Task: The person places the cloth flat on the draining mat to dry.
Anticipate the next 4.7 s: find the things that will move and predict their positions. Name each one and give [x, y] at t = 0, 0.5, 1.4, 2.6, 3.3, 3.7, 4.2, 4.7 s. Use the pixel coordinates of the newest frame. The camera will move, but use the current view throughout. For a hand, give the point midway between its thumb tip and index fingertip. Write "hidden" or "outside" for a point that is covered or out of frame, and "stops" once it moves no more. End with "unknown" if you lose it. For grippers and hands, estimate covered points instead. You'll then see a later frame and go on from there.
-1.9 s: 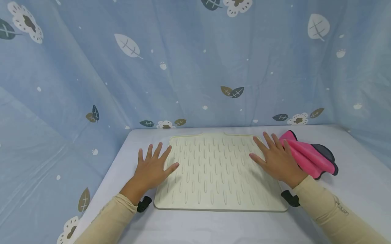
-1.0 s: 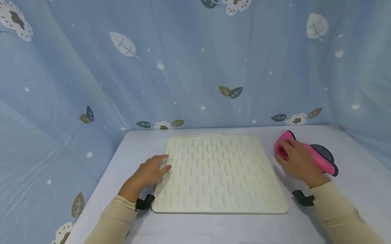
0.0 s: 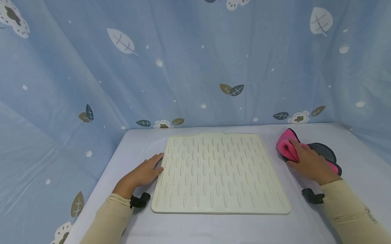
pink and gray cloth with black trim: [305, 150] [304, 150] [292, 149] [283, 145] [274, 146] [263, 146] [251, 145] [239, 145]
right hand: [292, 153] [294, 153] [292, 152] [286, 145] [278, 147] [266, 147] [254, 145] [243, 144]

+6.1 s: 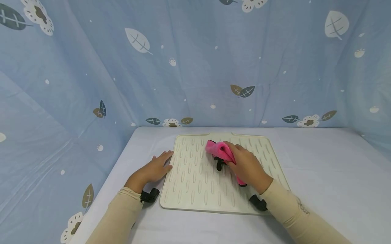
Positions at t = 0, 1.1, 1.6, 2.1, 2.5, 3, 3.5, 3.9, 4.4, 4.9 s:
pink and gray cloth with black trim: [224, 155] [224, 162] stops
right hand: [225, 154] [219, 176] [220, 178] [230, 178] [236, 181] [240, 182] [240, 182] [242, 184] [240, 186] [245, 174]

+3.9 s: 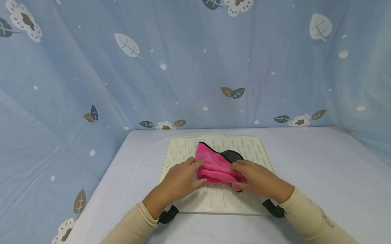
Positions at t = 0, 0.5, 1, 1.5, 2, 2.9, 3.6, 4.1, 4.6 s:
left hand: [204, 175] [202, 174] [202, 173] [202, 173] [196, 168] [199, 175] [197, 172] [194, 161] [197, 169]
right hand: [233, 184] [231, 187] [236, 174] [237, 170] [237, 170] [240, 172] [240, 178] [241, 172] [243, 171]

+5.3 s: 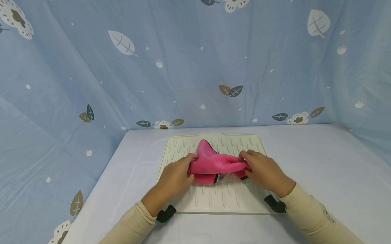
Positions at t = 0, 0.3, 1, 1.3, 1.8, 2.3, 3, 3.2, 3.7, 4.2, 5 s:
left hand: [193, 167] [190, 162] [188, 156] [190, 161] [193, 169] [195, 173] [191, 174] [190, 176] [190, 178] [187, 168] [189, 168]
right hand: [242, 169] [243, 166] [244, 159] [245, 163] [244, 168] [241, 170] [241, 171] [241, 169] [243, 164] [245, 158] [244, 157]

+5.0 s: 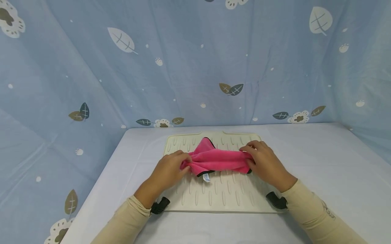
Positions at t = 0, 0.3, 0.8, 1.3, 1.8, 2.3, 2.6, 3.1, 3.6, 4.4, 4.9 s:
left hand: [189, 168] [190, 172] [191, 176] [192, 180] [189, 175] [188, 171] [190, 174] [190, 176] [192, 179] [193, 183] [194, 177]
right hand: [244, 156] [241, 165] [238, 176] [242, 176] [248, 167] [244, 169] [242, 170] [243, 163] [243, 173] [232, 177] [213, 174]

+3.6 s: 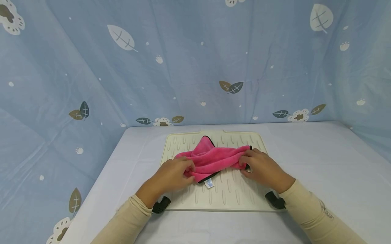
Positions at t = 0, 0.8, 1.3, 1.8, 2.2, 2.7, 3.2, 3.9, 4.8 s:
left hand: [192, 178] [193, 181] [193, 176] [195, 173] [194, 172] [193, 170] [194, 174] [195, 178] [190, 165]
right hand: [242, 172] [231, 176] [212, 173] [210, 173] [215, 168] [226, 162] [228, 169] [227, 175] [233, 171]

